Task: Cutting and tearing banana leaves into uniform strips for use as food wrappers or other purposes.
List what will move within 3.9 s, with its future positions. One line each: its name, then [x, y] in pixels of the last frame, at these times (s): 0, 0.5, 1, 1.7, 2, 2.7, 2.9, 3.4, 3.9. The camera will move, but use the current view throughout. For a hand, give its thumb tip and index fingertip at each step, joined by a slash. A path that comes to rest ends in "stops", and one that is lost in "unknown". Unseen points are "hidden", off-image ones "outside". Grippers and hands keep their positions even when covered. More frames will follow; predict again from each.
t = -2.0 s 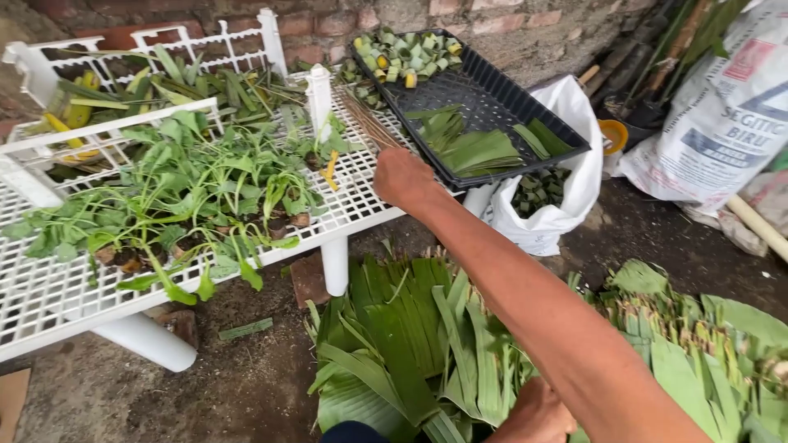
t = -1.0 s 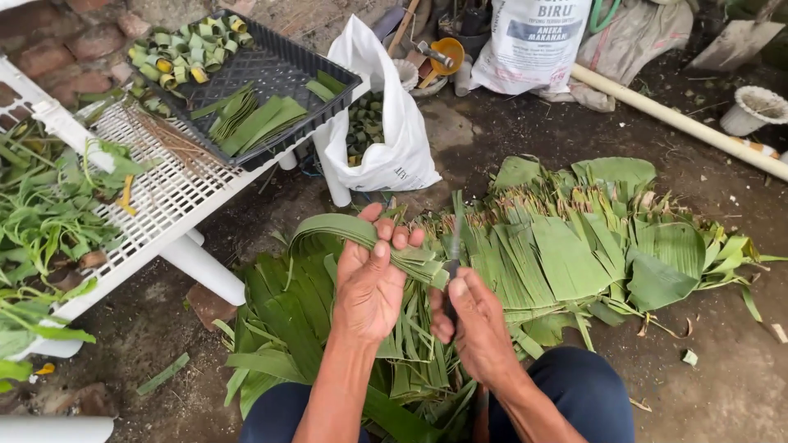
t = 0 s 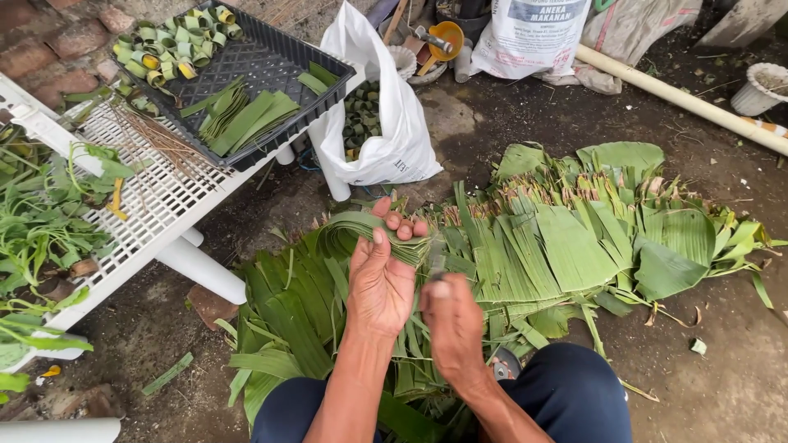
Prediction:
small knife with black handle: [437, 263] [453, 262] [479, 265] [475, 277] [453, 263] [482, 268] [485, 271] [438, 302] [466, 283]
bundle of long banana leaf strips: [372, 228] [370, 229] [391, 232] [381, 230] [384, 234] [396, 231] [402, 237] [372, 250] [415, 268]
left hand: [378, 235]/[387, 204] [381, 234]/[389, 207] [422, 246]/[422, 215] [405, 244]/[403, 208] [408, 246]/[409, 212] [437, 270]/[434, 224] [437, 272]/[436, 228] [384, 252]/[390, 237] [419, 298]/[430, 291]
right hand: [430, 289]/[421, 296] [449, 285]/[436, 282] [441, 279]/[455, 263] [494, 283]/[469, 280] [456, 285]/[440, 285] [470, 283]/[449, 286] [463, 290]/[449, 288] [417, 314]/[417, 330] [458, 284]/[443, 300]

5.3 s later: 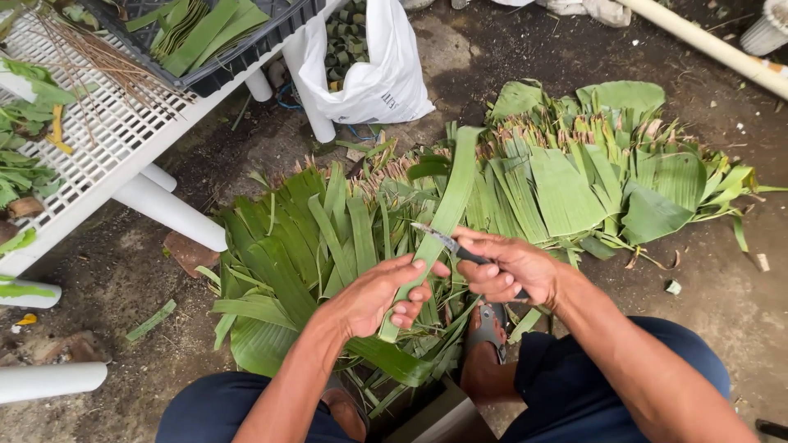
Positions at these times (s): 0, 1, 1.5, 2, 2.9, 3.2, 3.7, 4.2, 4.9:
small knife with black handle: [458, 250] [446, 242] [442, 242] [436, 235] [413, 236] [404, 236] [443, 259] [593, 132] [414, 218]
bundle of long banana leaf strips: [441, 226] [432, 217] [430, 219] [441, 200] [461, 215] [387, 320] [392, 328] [331, 380] [410, 253]
left hand: [423, 261]/[442, 263] [404, 246]/[425, 260] [401, 246]/[421, 262] [384, 224]/[427, 258] [379, 215]/[428, 260] [420, 252]/[426, 274] [435, 280]/[421, 271] [395, 354]/[388, 374] [355, 166]/[379, 177]
right hand: [471, 241]/[437, 226] [456, 233]/[431, 217] [452, 235]/[427, 218] [453, 237]/[430, 220] [441, 254]/[420, 244] [450, 258]/[412, 225] [454, 273]/[454, 283] [573, 184]/[562, 189] [400, 236]/[401, 250]

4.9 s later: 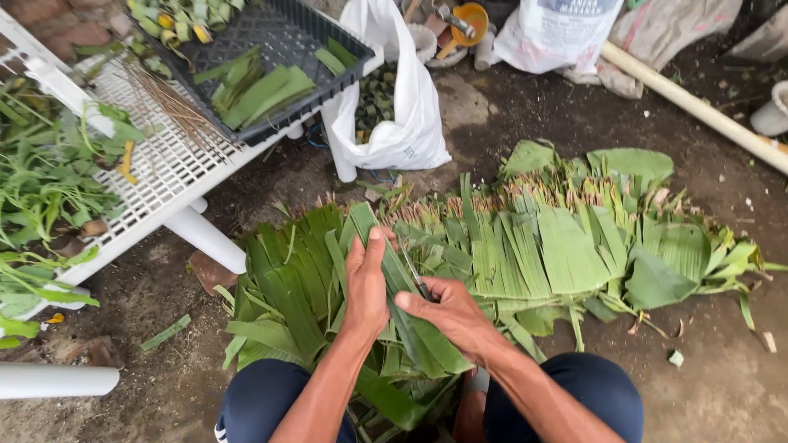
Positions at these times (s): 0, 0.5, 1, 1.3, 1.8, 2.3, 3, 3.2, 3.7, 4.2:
small knife with black handle: [419, 282] [531, 201] [529, 211] [524, 216] [442, 243] [444, 210] [422, 215] [419, 214] [444, 212] [459, 211]
bundle of long banana leaf strips: [412, 314] [510, 190] [504, 202] [498, 208] [418, 251] [375, 241] [403, 208] [401, 208] [413, 214] [420, 220]
stack of short banana leaf pieces: hidden [348, 217] [248, 4] [288, 62] [266, 89] stops
left hand: [372, 235]/[392, 243] [335, 199]/[349, 189] [252, 31]/[248, 12] [305, 74]/[276, 71] [401, 185]/[412, 173] [352, 178]/[373, 180] [402, 225]/[407, 193] [400, 222]/[404, 195] [402, 226]/[414, 204] [404, 229]/[419, 210]
right hand: [405, 300]/[405, 307] [509, 208]/[509, 216] [502, 225]/[503, 229] [493, 225]/[496, 230] [418, 263]/[429, 267] [452, 230]/[438, 220] [435, 240]/[421, 206] [440, 241]/[432, 202] [449, 240]/[442, 201] [460, 240]/[449, 203]

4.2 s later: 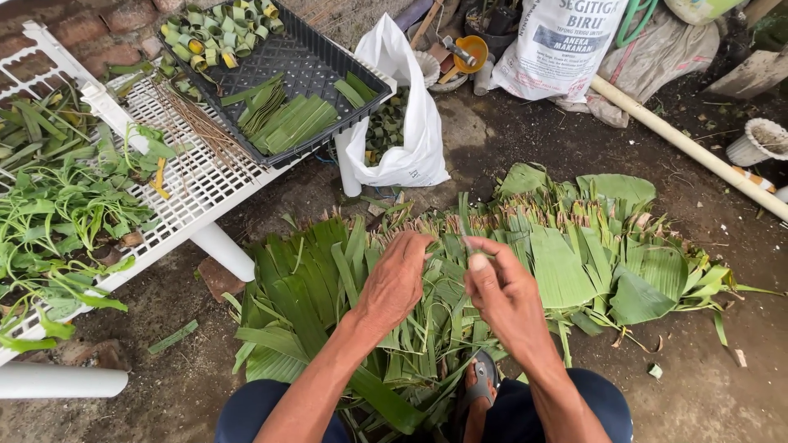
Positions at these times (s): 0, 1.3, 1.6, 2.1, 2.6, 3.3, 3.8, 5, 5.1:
small knife with black handle: [468, 244] [458, 282] [443, 281] [497, 248] [476, 287] [466, 279] [467, 260] [459, 257] [458, 256]
bundle of long banana leaf strips: [431, 249] [381, 218] [378, 207] [456, 246] [444, 257] [441, 265] [438, 256] stops
left hand: [416, 257]/[431, 240] [394, 228]/[405, 213] [393, 221]/[400, 219] [446, 276]/[460, 267] [440, 280]/[451, 268] [438, 279]/[443, 265] [427, 245]/[452, 269] [413, 226]/[447, 264] [411, 225]/[446, 263]
right hand: [469, 270]/[460, 236] [427, 286]/[420, 299] [415, 287]/[407, 297] [464, 250]/[482, 225] [488, 277]/[453, 256] [479, 273]/[455, 252] [477, 255]/[454, 236] [468, 260]/[447, 241] [467, 260]/[446, 239]

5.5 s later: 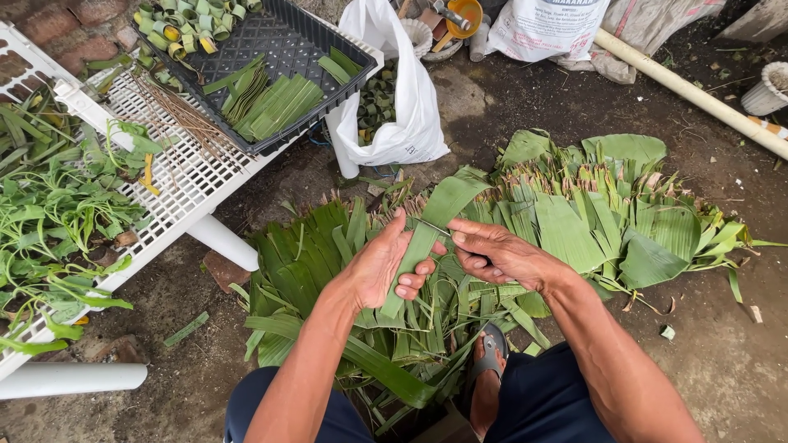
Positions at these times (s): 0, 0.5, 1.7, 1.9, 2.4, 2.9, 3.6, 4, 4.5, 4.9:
small knife with black handle: [449, 234] [448, 236] [442, 248] [450, 251] [474, 229] [438, 239] [506, 221] [504, 225] [500, 220] [459, 243]
bundle of long banana leaf strips: [427, 234] [425, 239] [429, 250] [427, 261] [393, 231] [399, 232] [471, 204] [469, 209] [467, 204] [418, 225]
stack of short banana leaf pieces: hidden hidden hidden hidden hidden hidden [313, 186] [238, 96] [289, 104] [266, 117]
left hand: [399, 204]/[440, 245] [396, 203]/[438, 247] [436, 259]/[423, 252] [431, 271]/[434, 259] [395, 217]/[412, 218] [394, 212]/[419, 220] [317, 165]/[335, 154] [251, 90]/[257, 84] [300, 125]/[278, 93] [431, 238]/[442, 226]
right hand: [461, 239]/[439, 218] [458, 242]/[436, 221] [448, 262]/[438, 220] [458, 266]/[439, 215] [460, 232]/[453, 236] [413, 245]/[416, 255] [480, 225]/[478, 229] [479, 234]/[479, 237] [476, 227]/[475, 235] [432, 253]/[436, 260]

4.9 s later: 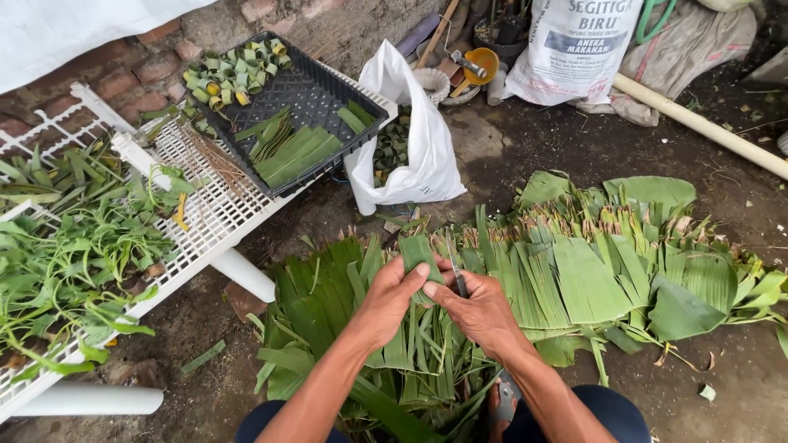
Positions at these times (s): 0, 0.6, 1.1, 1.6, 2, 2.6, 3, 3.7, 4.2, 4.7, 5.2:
small knife with black handle: [459, 279] [477, 283] [504, 295] [533, 350] [509, 362] [481, 334] [500, 369] [447, 347] [256, 259] [199, 207] [199, 207]
bundle of long banana leaf strips: [419, 261] [431, 285] [444, 295] [476, 351] [454, 355] [431, 329] [462, 385] hidden hidden hidden hidden
left hand: [430, 273]/[442, 262] [421, 277]/[446, 264] [373, 268]/[365, 232] [355, 310]/[362, 288] [436, 376]/[436, 339] [420, 319]/[428, 298] [310, 310]/[326, 293] [268, 309]/[277, 297] [204, 306]/[213, 291] [205, 305]/[209, 291] [290, 337]/[296, 331]
right hand: [433, 288]/[436, 295] [446, 301]/[442, 299] [473, 318]/[467, 301] [511, 367]/[500, 353] [483, 379]/[471, 365] [456, 347]/[451, 336] [488, 389]/[475, 380] [454, 364]/[444, 354] [266, 274]/[270, 257] [269, 280]/[275, 239] [423, 391]/[414, 360]

